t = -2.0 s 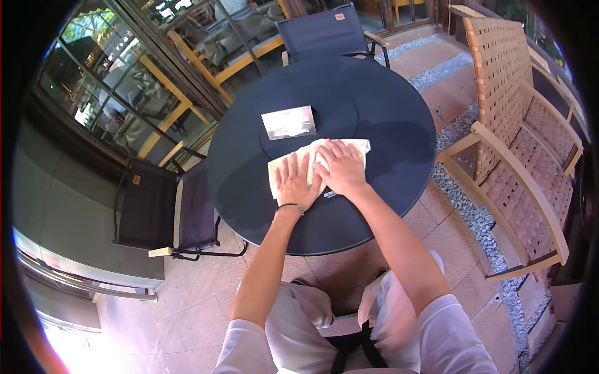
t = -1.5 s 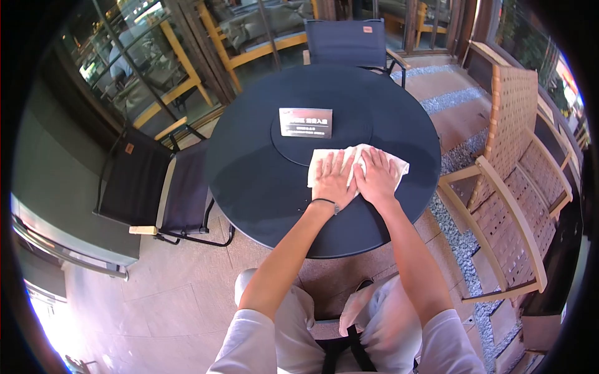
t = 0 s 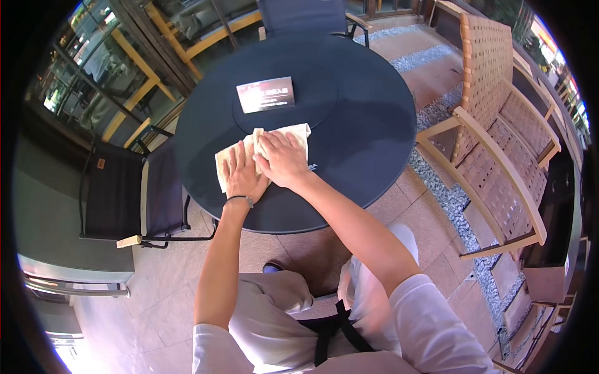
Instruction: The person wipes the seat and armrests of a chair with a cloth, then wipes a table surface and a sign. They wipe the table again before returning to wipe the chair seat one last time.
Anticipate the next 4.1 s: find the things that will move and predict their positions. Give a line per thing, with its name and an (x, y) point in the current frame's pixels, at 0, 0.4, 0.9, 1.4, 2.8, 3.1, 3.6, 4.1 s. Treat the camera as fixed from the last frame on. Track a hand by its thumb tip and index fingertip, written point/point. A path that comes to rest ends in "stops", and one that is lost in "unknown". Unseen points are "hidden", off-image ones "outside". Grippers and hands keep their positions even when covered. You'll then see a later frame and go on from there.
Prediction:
pale yellow cloth: (260, 155) (323, 137) (323, 140) (270, 157) (333, 135) (328, 139) (282, 155) (252, 166)
left hand: (267, 168)/(252, 144) (322, 149)/(313, 122) (328, 155)/(317, 125) (281, 175)/(264, 145) (340, 147)/(332, 117) (336, 152)/(327, 121) (292, 169)/(279, 140) (261, 178)/(247, 151)
right hand: (257, 157)/(263, 136) (318, 134)/(328, 118) (308, 135)/(325, 118) (247, 157)/(265, 135) (321, 129)/(343, 113) (314, 130)/(339, 114) (260, 147)/(287, 129) (231, 165)/(252, 142)

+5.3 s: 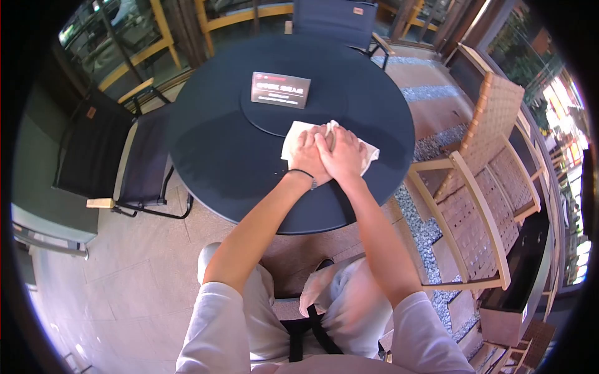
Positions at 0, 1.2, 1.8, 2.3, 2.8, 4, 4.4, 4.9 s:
pale yellow cloth: (328, 146) (252, 160) (323, 147) (335, 137) (252, 135) (365, 146) (397, 133) (382, 132)
left hand: (337, 162)/(333, 129) (264, 178)/(251, 141) (325, 163)/(322, 130) (334, 148)/(332, 120) (254, 147)/(249, 120) (355, 143)/(363, 121) (373, 122)/(379, 102) (372, 128)/(379, 108)
right hand: (319, 138)/(336, 128) (234, 154)/(251, 136) (316, 140)/(335, 127) (335, 132)/(359, 125) (249, 130)/(276, 116) (366, 163)/(392, 148) (371, 134)/(396, 123) (371, 138)/(389, 128)

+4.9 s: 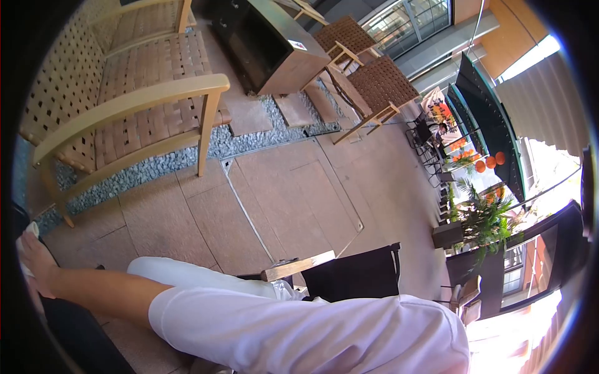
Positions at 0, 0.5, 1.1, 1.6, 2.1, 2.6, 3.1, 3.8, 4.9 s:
pale yellow cloth: hidden hidden (96, 373) outside outside outside outside outside (93, 359)

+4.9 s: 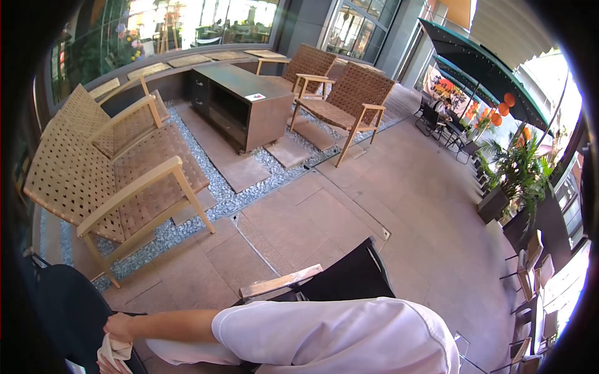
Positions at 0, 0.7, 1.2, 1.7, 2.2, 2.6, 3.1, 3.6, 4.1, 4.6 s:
pale yellow cloth: (114, 352) (111, 350) (112, 351) (110, 357) (109, 367) outside hidden hidden hidden hidden
left hand: (115, 358)/(99, 352) (111, 351)/(95, 347) (111, 353)/(95, 348) (114, 358)/(96, 352) (114, 360)/(98, 356) outside unknown
right hand: (113, 338)/(116, 334) (123, 345)/(116, 336) (118, 342)/(115, 337) (114, 341)/(113, 337) (102, 347)/(99, 344) unknown

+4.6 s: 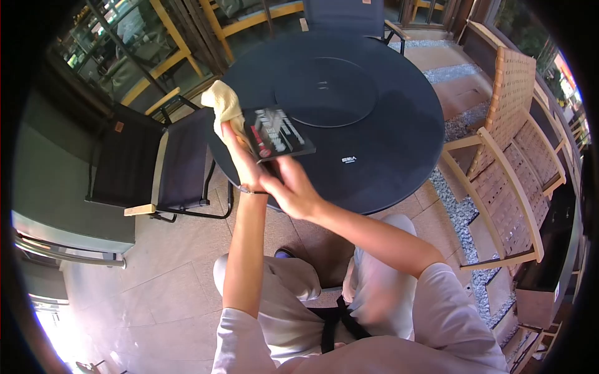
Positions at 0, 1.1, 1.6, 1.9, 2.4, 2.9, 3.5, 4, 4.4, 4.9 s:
pale yellow cloth: (226, 108) (246, 130) (220, 140) (286, 139) hidden hidden hidden hidden (399, 145) (359, 161)
black acrylic table sign: (277, 133) (289, 150) (294, 190) (289, 199) (379, 180) hidden hidden (370, 168) (400, 191) (413, 171)
left hand: (223, 126)/(243, 115) (211, 126)/(245, 111) (182, 135)/(222, 117) (252, 143)/(284, 139) unknown
right hand: (265, 173)/(262, 153) (310, 127)/(299, 136) (309, 143)/(299, 151) (296, 157)/(283, 158) (399, 154)/(398, 151) (444, 167)/(440, 161) (440, 156)/(432, 148) (394, 149)/(389, 136) (404, 154)/(388, 156) (419, 133)/(408, 140)

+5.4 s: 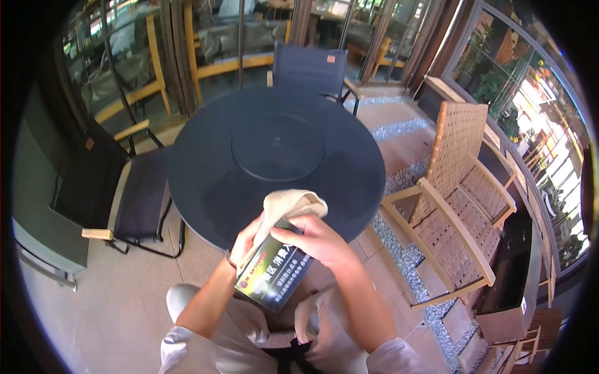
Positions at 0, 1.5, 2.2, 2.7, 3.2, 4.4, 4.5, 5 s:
pale yellow cloth: (285, 208) (255, 198) (286, 197) (260, 194) (288, 216) (156, 192) (164, 194) (197, 189)
black acrylic table sign: (275, 267) (280, 199) (307, 187) (285, 197) (307, 184) (270, 136) stops
left hand: (259, 213)/(283, 210) (243, 175)/(262, 171) (310, 226)/(306, 210) (286, 218)/(283, 200) (308, 246)/(310, 232) (139, 180)/(153, 175) (149, 179)/(160, 174) (178, 182)/(188, 181)
right hand: (277, 228)/(273, 231) (292, 212)/(299, 189) (324, 197)/(299, 195) (305, 203)/(290, 207) (318, 197)/(301, 201) (271, 136)/(283, 124) (257, 137)/(267, 121) (213, 172)/(216, 165)

